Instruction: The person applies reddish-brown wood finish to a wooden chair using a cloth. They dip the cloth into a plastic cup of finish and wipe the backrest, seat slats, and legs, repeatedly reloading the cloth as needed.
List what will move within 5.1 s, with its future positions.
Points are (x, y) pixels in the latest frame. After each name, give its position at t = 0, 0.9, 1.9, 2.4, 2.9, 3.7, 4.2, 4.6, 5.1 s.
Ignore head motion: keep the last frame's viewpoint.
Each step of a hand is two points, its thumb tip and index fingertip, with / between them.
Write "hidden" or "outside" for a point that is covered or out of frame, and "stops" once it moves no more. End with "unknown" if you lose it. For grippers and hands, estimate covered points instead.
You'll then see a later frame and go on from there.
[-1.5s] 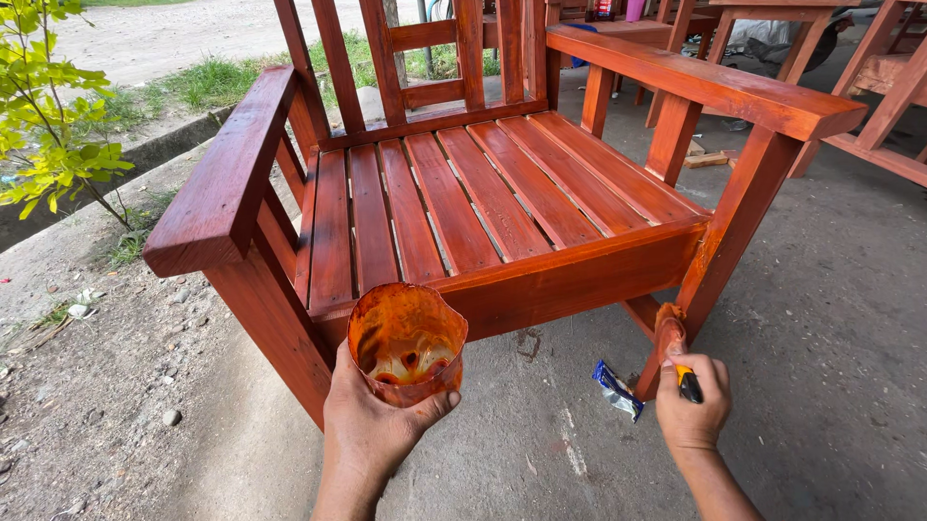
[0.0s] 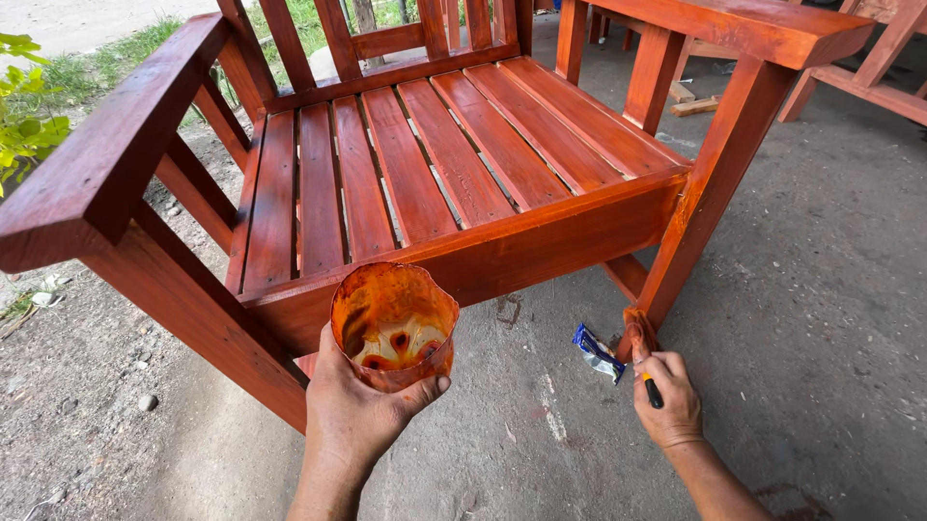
cut plastic cup of wood finish: (394, 326) (399, 354) (422, 336) (425, 334) (431, 334) (406, 346) (389, 360) (386, 363) (370, 378)
cloth-wrapped brush with yellow and black handle: (645, 352) (660, 378) (777, 210) (715, 288) (728, 263) (652, 309) (656, 289) (669, 274) (464, 341)
left hand: (448, 379)/(375, 311) (449, 409)/(383, 330) (476, 392)/(406, 303) (478, 389)/(401, 308) (485, 390)/(413, 307) (454, 400)/(388, 323) (439, 411)/(373, 343) (432, 420)/(360, 347) (422, 419)/(329, 349)
right hand: (631, 366)/(635, 357) (673, 355)/(669, 354) (800, 230)/(810, 226) (738, 271)/(740, 275) (742, 283)/(765, 280) (655, 306)/(672, 303) (655, 290)/(670, 285) (664, 274)/(680, 272) (468, 345)/(473, 340)

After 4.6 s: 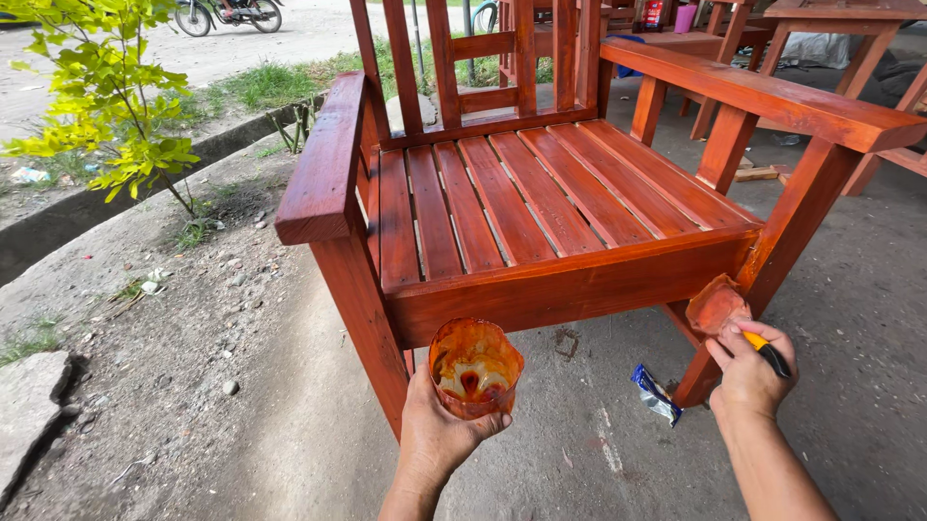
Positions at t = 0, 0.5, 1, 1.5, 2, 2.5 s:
cut plastic cup of wood finish: (474, 368) (459, 379) (467, 397) (421, 395) (292, 385) (287, 381)
cloth-wrapped brush with yellow and black handle: (734, 321) (543, 358) (487, 393) (448, 384) (387, 307) (434, 435)
left hand: (513, 423)/(451, 352) (503, 421)/(425, 351) (488, 438)/(433, 352) (454, 428)/(409, 367) (343, 401)/(275, 369) (337, 403)/(268, 377)
right hand: (729, 321)/(745, 320) (546, 362)/(550, 358) (492, 412)/(478, 397) (471, 396)/(453, 400) (400, 358)/(393, 352) (438, 454)/(430, 460)

